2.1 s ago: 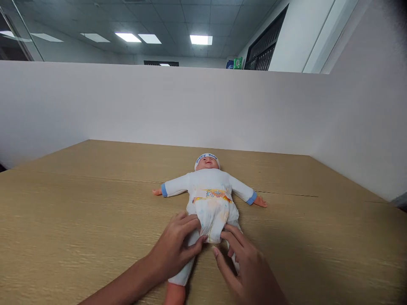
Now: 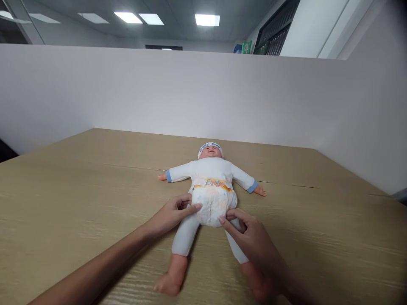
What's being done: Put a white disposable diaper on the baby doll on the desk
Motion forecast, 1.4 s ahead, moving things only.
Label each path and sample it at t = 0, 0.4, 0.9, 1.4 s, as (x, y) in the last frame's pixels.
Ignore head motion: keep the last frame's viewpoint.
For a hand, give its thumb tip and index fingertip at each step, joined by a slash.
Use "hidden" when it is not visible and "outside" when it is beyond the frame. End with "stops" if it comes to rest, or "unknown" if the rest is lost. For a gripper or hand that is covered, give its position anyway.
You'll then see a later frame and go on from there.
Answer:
left hand: (204, 206)/(204, 209) (204, 205)/(196, 214) (186, 184)/(185, 179) (188, 175)/(183, 169)
right hand: (221, 217)/(223, 222) (225, 214)/(228, 221) (245, 187)/(247, 184) (235, 181)/(236, 174)

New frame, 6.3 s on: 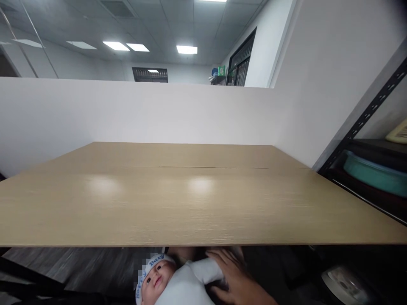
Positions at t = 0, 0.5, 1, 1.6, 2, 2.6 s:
baby doll in white outfit: (188, 292) (177, 287) (213, 272) (209, 224) (204, 192) (200, 162)
right hand: (217, 290)/(208, 259) (193, 295)/(188, 275) (239, 240)/(230, 225) (241, 219)/(242, 214) (227, 189)/(229, 186) (215, 163)/(219, 162)

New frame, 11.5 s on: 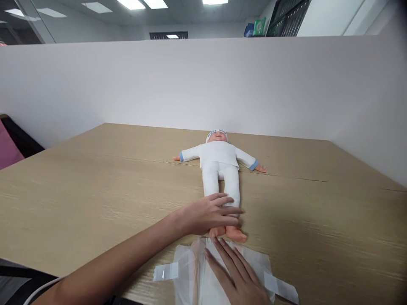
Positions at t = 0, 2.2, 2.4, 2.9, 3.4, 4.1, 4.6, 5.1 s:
white disposable diaper: (216, 275) (215, 198) (215, 198) (215, 198) (215, 198) (214, 175) (213, 170) (215, 186)
left hand: (217, 224)/(235, 224) (210, 205)/(219, 182) (189, 214)/(204, 196) (184, 203)/(205, 194) (202, 220)/(206, 198) (206, 162)/(208, 161) (209, 151)/(209, 158) (197, 157)/(196, 158)

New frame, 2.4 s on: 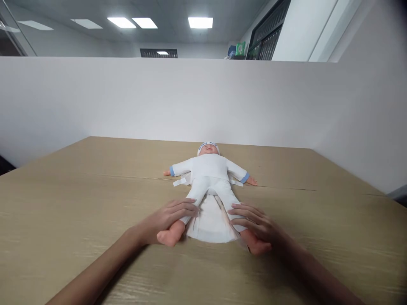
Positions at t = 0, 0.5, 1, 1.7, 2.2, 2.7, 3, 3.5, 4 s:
white disposable diaper: (211, 217) (211, 217) (211, 217) (210, 193) (208, 187) (211, 206) (212, 213) stops
left hand: (184, 241)/(200, 219) (178, 228)/(201, 216) (199, 248)/(202, 221) (201, 181)/(203, 178) (203, 167)/(204, 174) (191, 175)/(190, 174) (234, 194)/(230, 191) (235, 203)/(229, 188) (232, 204)/(229, 187)
right hand: (244, 229)/(233, 225) (244, 235)/(230, 222) (235, 243)/(224, 217) (228, 185)/(223, 187) (218, 171)/(214, 175) (242, 193)/(243, 195) (242, 206)/(250, 207) (245, 195)/(250, 205) (227, 203)/(224, 192)

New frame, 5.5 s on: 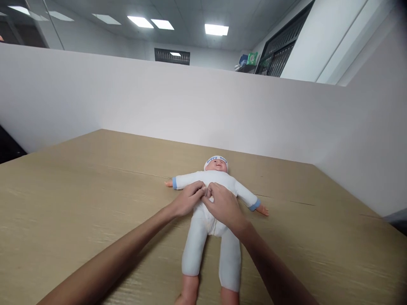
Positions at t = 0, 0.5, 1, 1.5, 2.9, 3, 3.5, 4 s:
left hand: (208, 188)/(206, 198) (203, 200)/(195, 191) (207, 235)/(205, 233) (212, 231)/(204, 233) (212, 225)/(209, 221) (211, 220)/(212, 221) (209, 218)/(205, 220) (193, 188)/(190, 176)
right hand: (205, 193)/(211, 199) (219, 192)/(216, 191) (228, 242)/(225, 241) (221, 240)/(219, 237) (225, 232)/(227, 239) (225, 229)/(227, 238) (230, 228)/(231, 232) (242, 195)/(247, 186)

